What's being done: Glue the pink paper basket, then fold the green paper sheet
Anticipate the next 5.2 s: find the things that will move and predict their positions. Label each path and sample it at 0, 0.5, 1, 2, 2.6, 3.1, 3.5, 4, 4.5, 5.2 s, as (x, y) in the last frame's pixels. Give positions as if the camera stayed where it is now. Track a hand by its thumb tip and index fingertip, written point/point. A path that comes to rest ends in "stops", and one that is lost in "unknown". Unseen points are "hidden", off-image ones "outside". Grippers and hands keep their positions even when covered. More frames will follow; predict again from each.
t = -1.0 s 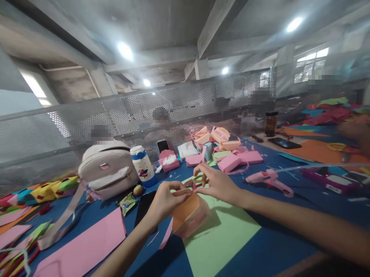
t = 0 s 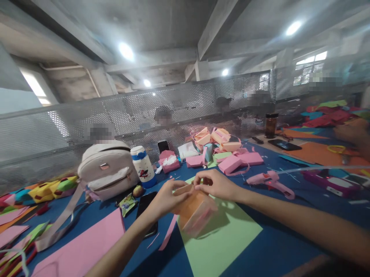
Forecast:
peach and pink paper basket: (195, 211) (195, 216) (201, 227) (189, 217) stops
pink hot glue gun: (271, 181) (271, 181) (271, 181) (271, 181) (271, 181) (269, 180) (238, 180) (214, 183) (214, 182) (217, 180)
left hand: (193, 193)/(192, 192) (194, 195)/(186, 202) (200, 205)/(195, 212) (186, 199)/(190, 204) (183, 196)/(185, 198) (187, 197)/(188, 196) (185, 196)/(187, 194) (186, 198)/(185, 201) (186, 197)/(187, 198) (186, 196)/(185, 201)
right hand: (196, 188)/(196, 190) (198, 187)/(201, 189) (200, 189)/(205, 196) (192, 197)/(193, 194) (229, 197)/(232, 205) (268, 189)/(272, 191) (233, 191)/(239, 195) (211, 192)/(214, 196) (211, 192)/(211, 194) (213, 190)/(215, 193)

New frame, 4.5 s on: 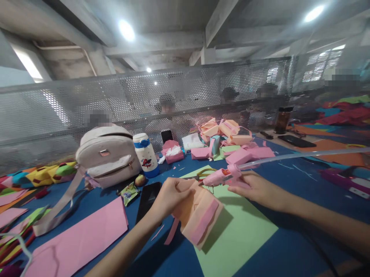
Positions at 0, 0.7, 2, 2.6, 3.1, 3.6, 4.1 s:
pink hot glue gun: (229, 175) (231, 173) (234, 171) (236, 169) (254, 161) (267, 168) (279, 176)
right hand: (226, 186)/(223, 189) (229, 184)/(228, 187) (231, 181)/(233, 182) (231, 180)/(236, 184) (252, 164)/(257, 180) unknown

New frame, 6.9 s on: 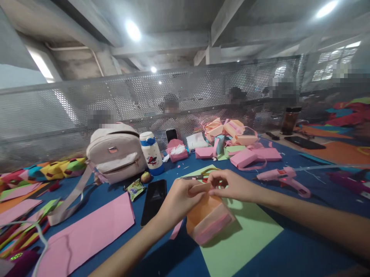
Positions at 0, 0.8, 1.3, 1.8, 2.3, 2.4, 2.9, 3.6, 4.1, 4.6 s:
peach and pink paper basket: (208, 215) (208, 216) (208, 217) (208, 218) (207, 216) (205, 211) (202, 208) (202, 210) (205, 209) (203, 216)
left hand: (206, 192)/(206, 201) (201, 192)/(202, 201) (203, 191)/(205, 199) (204, 192)/(207, 199) (202, 191)/(208, 196) (201, 188)/(210, 189) (201, 183)/(210, 182) (199, 182)/(208, 182) (203, 182)/(203, 188) (191, 167)/(194, 165)
right hand: (209, 194)/(212, 190) (211, 190)/(212, 188) (211, 189)/(212, 187) (212, 190)/(213, 189) (212, 188)/(214, 190) (211, 189)/(214, 190) (209, 189)/(213, 189) (225, 163)/(227, 176) (227, 175)/(219, 177) (222, 207)/(210, 201)

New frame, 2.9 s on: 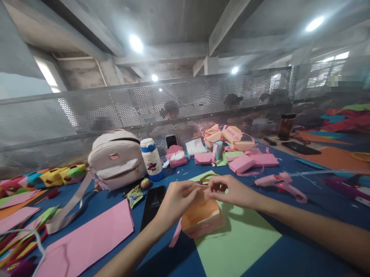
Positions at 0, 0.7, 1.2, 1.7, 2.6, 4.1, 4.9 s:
peach and pink paper basket: (201, 214) (201, 216) (203, 214) (201, 221) (199, 214) (208, 210) (195, 192)
left hand: (200, 188)/(208, 187) (197, 188)/(206, 188) (201, 187)/(201, 193) (189, 173)/(193, 171) (198, 183)/(199, 178) (206, 232)/(195, 175) (188, 196)/(207, 201)
right hand: (207, 194)/(211, 195) (222, 168)/(225, 181) (224, 181)/(217, 182) (220, 212)/(208, 207) (218, 210)/(210, 209) (214, 199)/(211, 185) (224, 201)/(223, 200)

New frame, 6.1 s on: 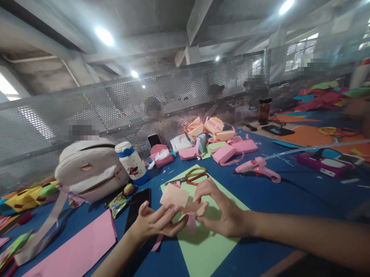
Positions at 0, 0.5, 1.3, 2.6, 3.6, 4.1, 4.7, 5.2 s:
peach and pink paper basket: (178, 202) (181, 206) (182, 207) (182, 207) (179, 191) (194, 231) (196, 238) (190, 197)
left hand: (174, 209)/(185, 221) (168, 210)/(189, 232) (172, 213)/(188, 228) (168, 212)/(188, 232) (166, 186)/(184, 185) (173, 206)/(194, 218) (176, 207)/(202, 227) (183, 205)/(193, 191)
right hand: (200, 217)/(195, 204) (202, 229)/(200, 230) (202, 229)/(200, 229) (202, 230)/(201, 231) (200, 189)/(195, 187) (197, 197)/(192, 189) (194, 210)/(191, 196) (200, 181)/(200, 179)

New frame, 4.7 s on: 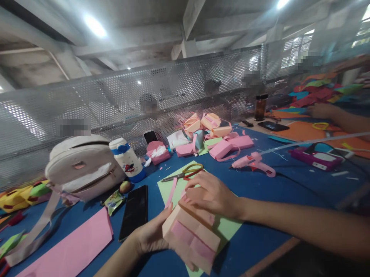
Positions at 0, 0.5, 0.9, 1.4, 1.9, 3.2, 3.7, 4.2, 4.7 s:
peach and pink paper basket: (193, 233) (187, 192) (188, 186) (183, 193) (185, 197) (185, 197) (186, 198) (185, 197) (180, 193)
left hand: (172, 203)/(199, 222) (179, 201)/(189, 186) (192, 217)/(169, 173) (184, 220)/(160, 169) (188, 223)/(161, 172) (189, 221)/(162, 175) (189, 221)/(162, 175) (189, 219)/(161, 174) (174, 208)/(159, 171)
right hand: (190, 206)/(187, 192) (196, 177)/(196, 175) (195, 179)/(194, 176) (194, 176)/(196, 174) (191, 179)/(196, 179) (191, 179)/(194, 185) (191, 177)/(191, 183) (192, 176)/(193, 182) (192, 183)/(193, 183)

